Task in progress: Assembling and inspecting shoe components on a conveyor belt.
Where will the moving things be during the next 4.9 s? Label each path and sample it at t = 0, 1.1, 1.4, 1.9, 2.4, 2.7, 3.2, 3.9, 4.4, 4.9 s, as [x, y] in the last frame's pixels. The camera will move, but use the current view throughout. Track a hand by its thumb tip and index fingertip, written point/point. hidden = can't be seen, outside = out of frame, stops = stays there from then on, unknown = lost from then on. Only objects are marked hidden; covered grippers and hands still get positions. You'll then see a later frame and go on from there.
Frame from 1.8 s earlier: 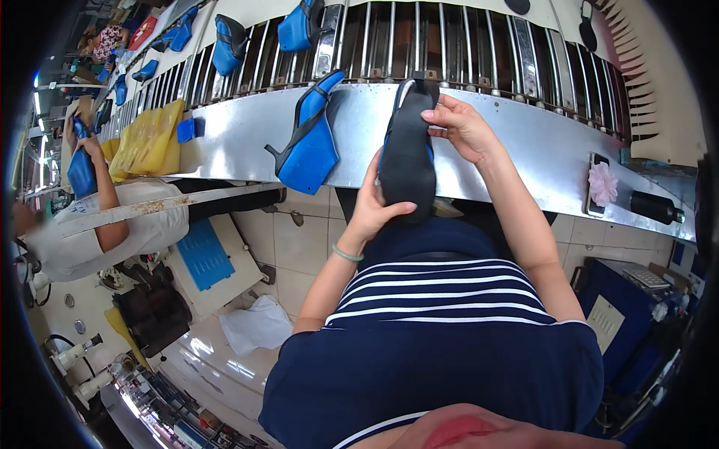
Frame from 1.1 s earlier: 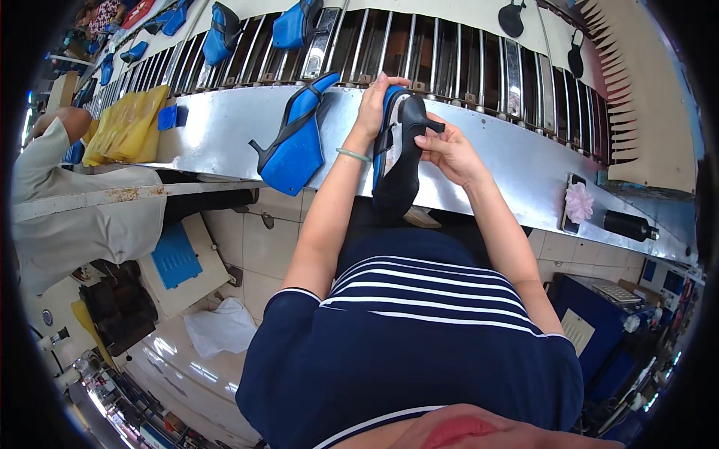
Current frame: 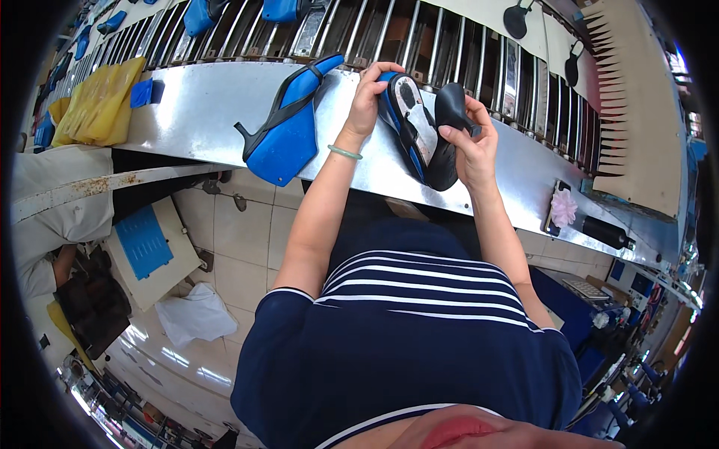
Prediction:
black heeled sandal on a blue last: [418, 132] [413, 136] [408, 128] [416, 130] [418, 129] [417, 131] [412, 129] [405, 127] stops
left hand: [380, 80]/[398, 69] [366, 77]/[390, 78] [370, 77]/[392, 78] [390, 100]/[403, 74] [404, 130]/[409, 72] [401, 128]/[411, 74] [394, 124]/[402, 80] [368, 88]/[401, 88] stops
right hand: [440, 131]/[455, 98] [429, 165]/[454, 129] [403, 142]/[437, 102] [421, 112]/[432, 91] [427, 107]/[434, 88] [425, 110]/[433, 89] [409, 121]/[423, 97] [398, 126]/[404, 101] stops

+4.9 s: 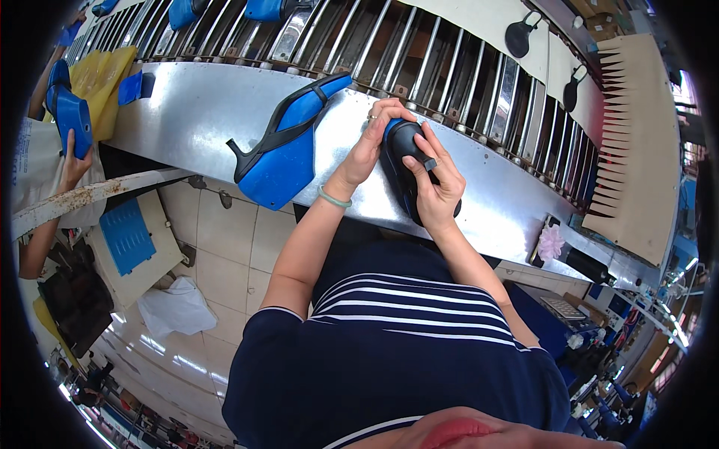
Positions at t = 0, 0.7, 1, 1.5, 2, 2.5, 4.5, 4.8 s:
black heeled sandal on a blue last: [411, 166] [434, 168] stops
left hand: [377, 118]/[411, 121] [421, 104]/[447, 103] [417, 129]/[445, 95] [418, 120]/[445, 92] [422, 131]/[444, 88] [436, 160]/[432, 86] [423, 162]/[426, 94] [430, 161]/[434, 96]
right hand: [404, 161]/[415, 137] [440, 138]/[448, 122] [441, 135]/[451, 119] [442, 134]/[454, 117] [444, 133]/[456, 117] [443, 135]/[455, 119] [442, 150]/[441, 141] [449, 147]/[447, 139]

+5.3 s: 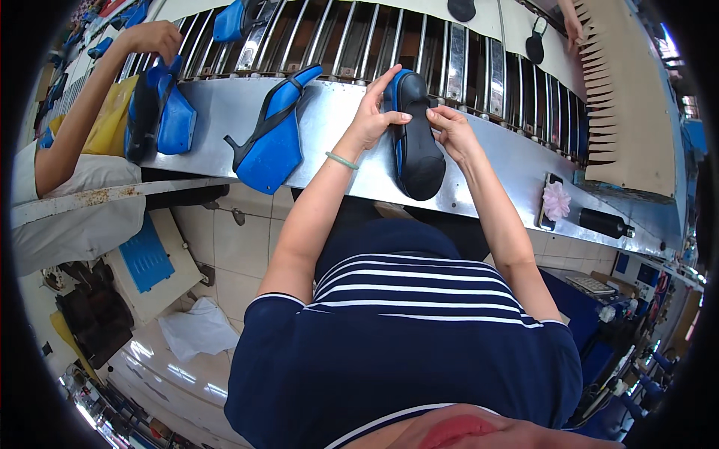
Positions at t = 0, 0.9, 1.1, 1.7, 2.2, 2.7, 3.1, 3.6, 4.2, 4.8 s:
black heeled sandal on a blue last: [415, 135] [412, 136] [413, 136] [396, 140] [403, 138] [413, 140] [416, 143] [414, 144] [418, 149] [435, 148]
left hand: [408, 123]/[400, 70] [403, 113]/[398, 69] [404, 113]/[399, 69] [364, 88]/[375, 73] [382, 87]/[387, 71] [396, 91]/[399, 74] [402, 94]/[402, 75] [387, 87]/[398, 72] [396, 89]/[407, 75] [426, 151]/[417, 115]
right hand: [428, 112]/[425, 110] [420, 122]/[421, 91] [415, 126]/[419, 92] [398, 120]/[400, 91] [407, 86]/[395, 77] [417, 90]/[409, 81] [416, 88]/[408, 79] [436, 112]/[418, 97] [423, 140]/[425, 116] [439, 142]/[437, 117]

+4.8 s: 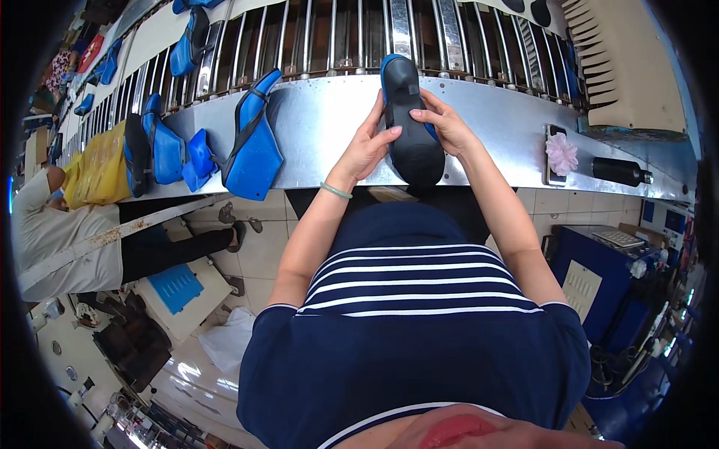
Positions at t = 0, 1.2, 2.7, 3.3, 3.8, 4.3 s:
black heeled sandal on a blue last: [410, 121] [394, 120] [410, 110] stops
left hand: [397, 126]/[385, 92] [374, 123]/[370, 93] [399, 122]/[388, 85] [403, 121]/[392, 91] [404, 124]/[394, 94] [408, 127]/[395, 96]
right hand: [411, 114]/[408, 89] [392, 116]/[393, 86] [416, 100]/[407, 83] [419, 100]/[410, 86] stops

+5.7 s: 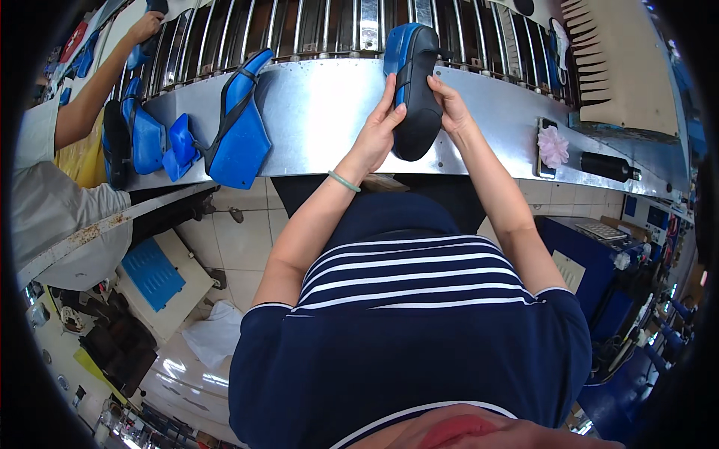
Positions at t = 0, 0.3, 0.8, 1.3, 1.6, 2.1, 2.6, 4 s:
black heeled sandal on a blue last: [412, 92] [417, 88] [396, 92] [372, 95] [379, 95] stops
left hand: [402, 104]/[397, 76] [410, 101]/[408, 72] [382, 89]/[380, 74] [347, 100]/[360, 88] [355, 102]/[364, 87] [361, 103]/[365, 87] [366, 105]/[367, 85] [399, 126]/[369, 86]
right hand: [429, 75]/[412, 71] [437, 73]/[415, 72] [403, 71]/[393, 62] [380, 80]/[382, 63] [380, 107]/[386, 63] [374, 115]/[390, 62] [380, 110]/[391, 63] [382, 106]/[386, 62]

